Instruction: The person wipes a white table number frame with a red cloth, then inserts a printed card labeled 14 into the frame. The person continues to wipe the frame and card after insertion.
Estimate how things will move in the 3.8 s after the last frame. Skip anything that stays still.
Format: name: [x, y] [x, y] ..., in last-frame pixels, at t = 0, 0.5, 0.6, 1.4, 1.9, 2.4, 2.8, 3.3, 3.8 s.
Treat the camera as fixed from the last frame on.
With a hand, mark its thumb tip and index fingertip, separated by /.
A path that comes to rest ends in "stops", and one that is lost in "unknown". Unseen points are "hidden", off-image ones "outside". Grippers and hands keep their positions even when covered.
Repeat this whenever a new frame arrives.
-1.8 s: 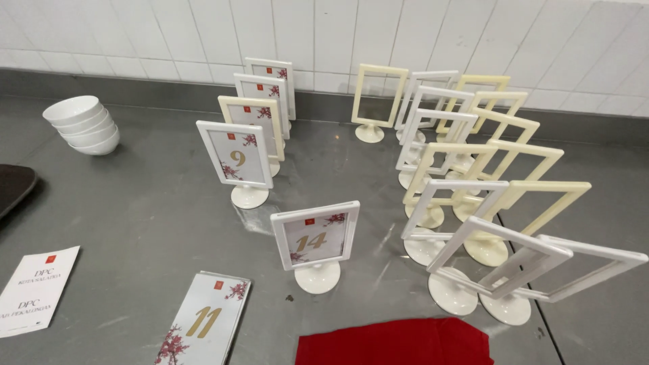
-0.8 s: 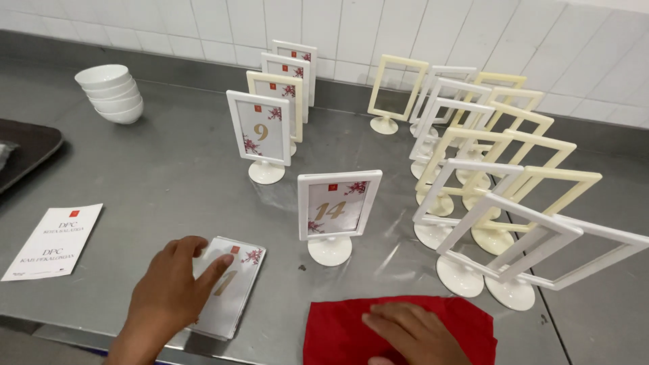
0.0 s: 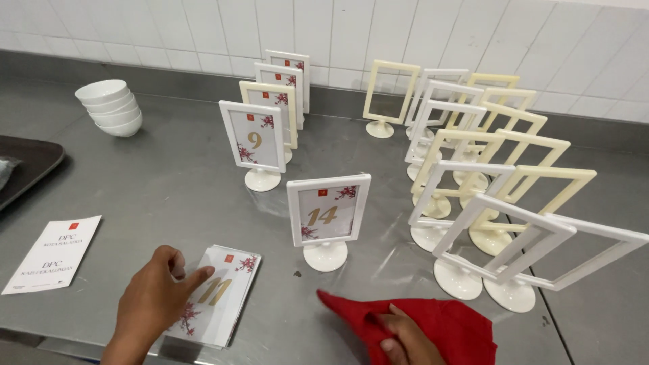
red cloth: [416, 326] [423, 329] [424, 333] [396, 328] [413, 326] [389, 339] [398, 356] [393, 333] [366, 319]
clear plastic sheet: [211, 294] [234, 306] [258, 302] [316, 300] [353, 299] [357, 303] [325, 296] [339, 301] hidden
left hand: [209, 269]/[176, 278] [223, 293]/[237, 292] [259, 298]/[272, 268] [334, 281]/[374, 264] [306, 281]/[349, 255] [311, 285]/[353, 258] [279, 274]/[324, 244] [299, 274]/[350, 255] [323, 291]/[354, 274]
right hand: [388, 338]/[380, 323] [400, 334]/[405, 324] [386, 336]/[412, 345] [345, 336]/[341, 293] [362, 329]/[353, 283] [334, 345]/[326, 304] outside/[327, 325] [362, 328]/[347, 283] [347, 304]/[338, 265]

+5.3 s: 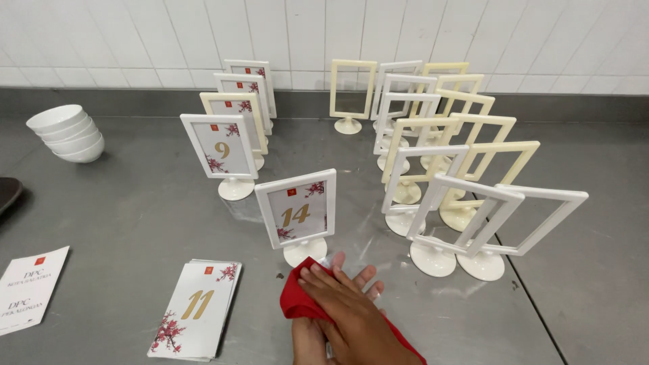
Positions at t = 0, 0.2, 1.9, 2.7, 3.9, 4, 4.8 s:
red cloth: [340, 309] [327, 292] [392, 326] [478, 307] [363, 317] [365, 306] [375, 306]
clear plastic sheet: hidden [317, 302] [305, 297] [305, 290] hidden hidden hidden
left hand: [302, 281]/[337, 256] [275, 274]/[317, 252] [289, 287]/[289, 255] [305, 297]/[299, 248] [318, 268]/[345, 248] [315, 271]/[356, 256] [309, 275]/[354, 259]
right hand: [322, 312]/[299, 282] [349, 304]/[316, 274] [374, 340]/[378, 315] [471, 325]/[461, 275] [322, 314]/[309, 279] [332, 295]/[318, 260] [343, 297]/[331, 262]

